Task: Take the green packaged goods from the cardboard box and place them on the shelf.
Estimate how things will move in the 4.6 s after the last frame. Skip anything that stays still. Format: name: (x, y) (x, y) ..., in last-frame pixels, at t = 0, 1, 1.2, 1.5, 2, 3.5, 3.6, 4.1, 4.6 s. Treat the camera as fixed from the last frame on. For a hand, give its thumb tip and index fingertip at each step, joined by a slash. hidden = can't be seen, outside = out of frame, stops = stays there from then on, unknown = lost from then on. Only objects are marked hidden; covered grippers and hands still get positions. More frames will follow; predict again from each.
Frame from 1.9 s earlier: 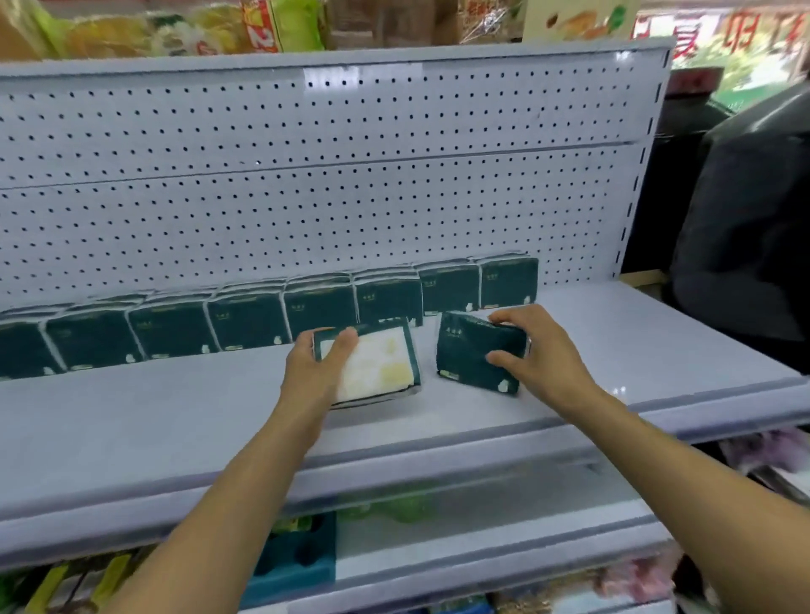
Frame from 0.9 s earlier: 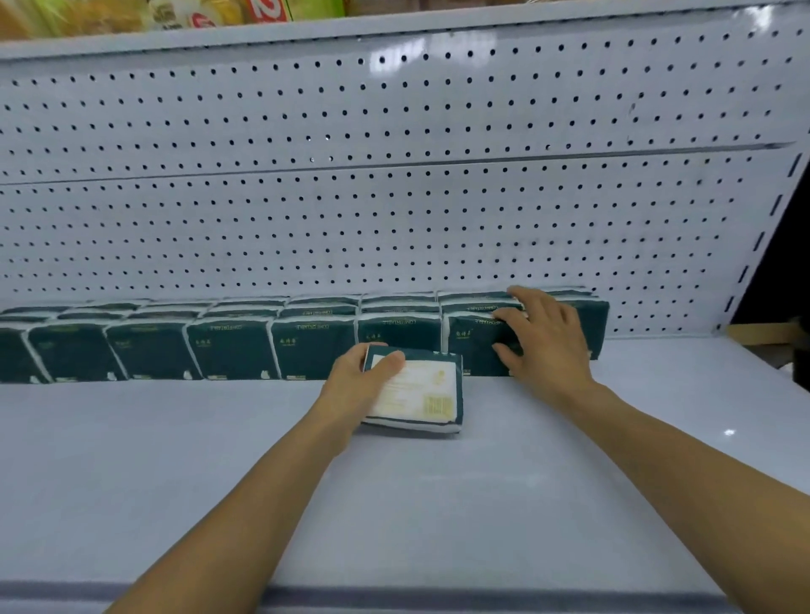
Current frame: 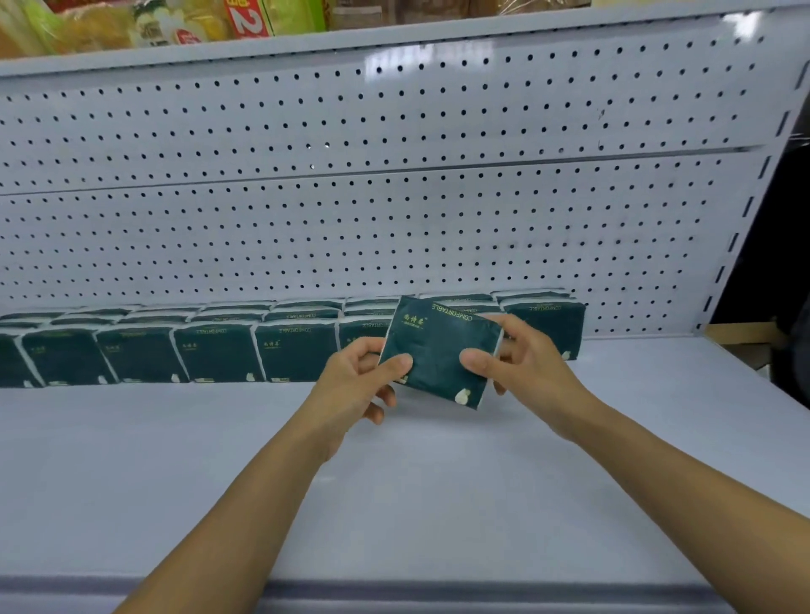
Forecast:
green tissue pack: (439, 351) (554, 340) (550, 340) (557, 342) (557, 342) hidden hidden hidden hidden
left hand: (412, 356)/(406, 350) (469, 353)/(471, 293) (469, 352)/(471, 293) (481, 349)/(464, 282) (309, 456)/(250, 388) outside outside outside outside
right hand: (461, 352)/(466, 327) (557, 342)/(588, 300) (552, 342)/(584, 299) (557, 334)/(607, 285) (391, 426)/(397, 360) outside outside outside outside

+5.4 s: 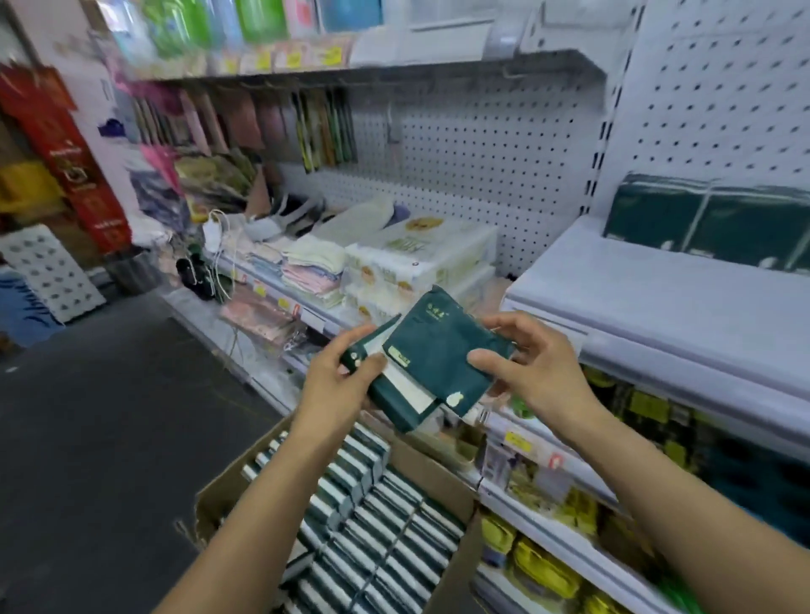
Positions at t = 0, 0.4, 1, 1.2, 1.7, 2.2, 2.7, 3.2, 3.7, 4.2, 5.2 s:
green tissue pack: (447, 349) (647, 231) (651, 228) (651, 223) (659, 211) stops
green tissue pack: (390, 377) (534, 263) (589, 227) (588, 221) (646, 205) (713, 213) (765, 246) (752, 246) (741, 236) (749, 230) (749, 230)
left hand: (378, 352)/(379, 324) (507, 243)/(507, 214) (564, 215)/(565, 191) (564, 210)/(567, 186) (598, 173)/(618, 186) (677, 201)/(672, 188) (669, 225)/(639, 171) (662, 235)/(630, 176) (655, 232)/(631, 177) (683, 215)/(665, 163) (292, 436)/(275, 403)
right hand: (471, 355)/(478, 329) (677, 232)/(686, 203) (662, 240)/(673, 202) (661, 241)/(677, 205) (666, 219)/(674, 200) (727, 238)/(755, 209) (764, 231)/(758, 197) (740, 265)/(748, 212) (733, 247)/(744, 204) (740, 216)/(764, 174) (374, 409)/(367, 390)

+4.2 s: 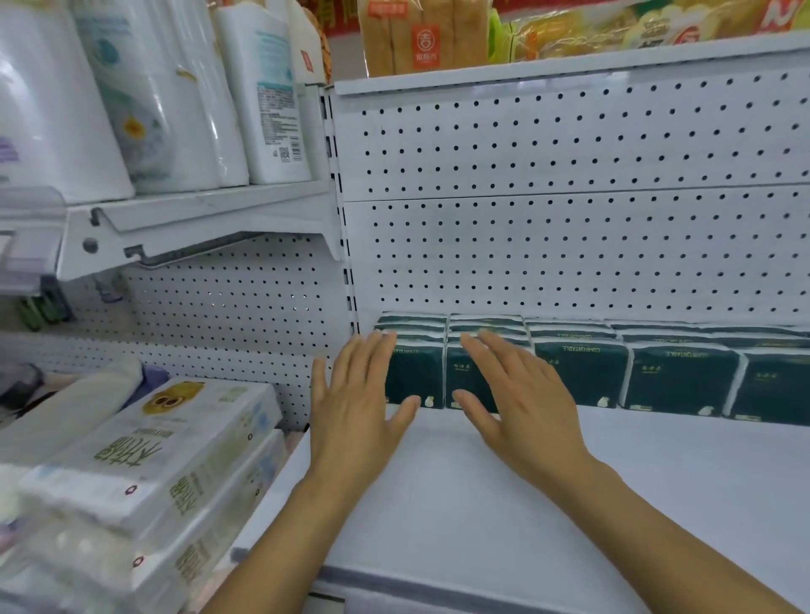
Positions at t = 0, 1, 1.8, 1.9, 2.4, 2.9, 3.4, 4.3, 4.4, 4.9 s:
green tissue pack: hidden hidden outside outside outside outside outside (678, 482) (662, 452) (610, 390)
green tissue pack: hidden outside outside outside outside outside outside (493, 439) (502, 434) (519, 415)
left hand: (416, 388)/(386, 330) outside outside outside outside outside outside (472, 435)/(477, 410) (481, 429)/(486, 405) (495, 401)/(505, 387)
right hand: (462, 386)/(470, 335) outside outside outside outside outside outside (631, 464)/(620, 403) (621, 441)/(616, 388) (591, 397)/(591, 358)

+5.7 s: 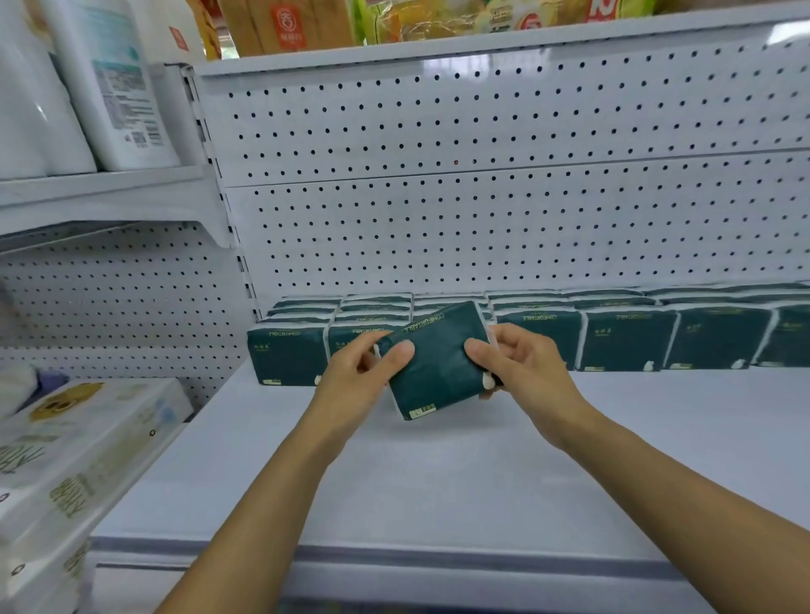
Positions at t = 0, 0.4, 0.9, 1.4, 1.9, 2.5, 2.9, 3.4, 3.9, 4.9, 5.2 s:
green tissue pack: (438, 360) (495, 391) (555, 371) (543, 355) stops
left hand: (408, 337)/(412, 344) (465, 384)/(471, 357) (463, 368)/(462, 297) (454, 363)/(458, 301) (470, 353)/(456, 294) (275, 566)/(239, 489) outside outside outside outside outside
right hand: (468, 344)/(465, 344) (503, 396)/(504, 322) (564, 376)/(551, 343) (528, 372)/(533, 318) (516, 368)/(525, 310) (344, 518)/(333, 450) outside outside outside outside outside

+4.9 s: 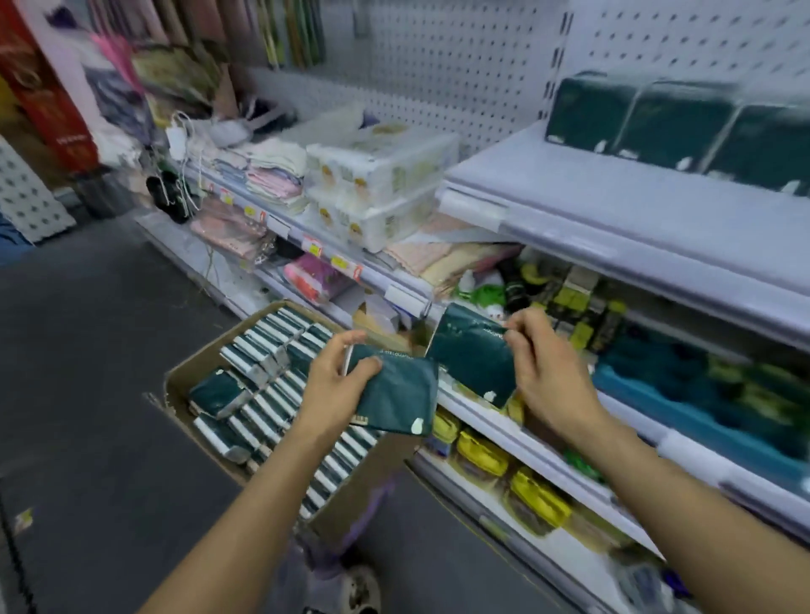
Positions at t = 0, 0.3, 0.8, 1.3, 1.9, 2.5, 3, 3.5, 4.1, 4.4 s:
green tissue pack: (475, 353) (711, 324) outside outside outside stops
green tissue pack: (391, 390) (570, 349) outside outside outside outside outside outside outside outside
left hand: (375, 354)/(373, 336) (556, 299)/(559, 277) outside outside outside outside outside outside outside (705, 250)/(704, 175)
right hand: (509, 333)/(510, 337) (791, 307)/(797, 314) outside outside outside outside outside outside outside outside

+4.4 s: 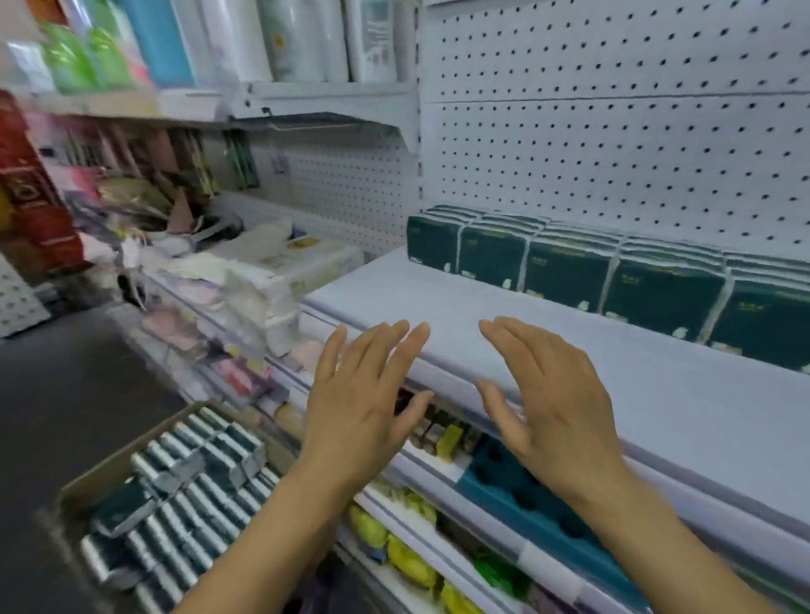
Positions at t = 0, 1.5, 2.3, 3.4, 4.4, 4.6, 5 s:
green tissue pack: hidden (230, 441) (203, 443) (576, 412) outside outside outside
green tissue pack: hidden (212, 465) (153, 472) (496, 360) outside outside outside
left hand: (426, 389)/(418, 328) (196, 476)/(209, 437) (147, 465)/(140, 467) (474, 340)/(480, 348) outside outside outside
right hand: (486, 381)/(488, 326) (229, 455)/(240, 447) (225, 437)/(224, 438) (579, 377)/(586, 348) outside outside outside

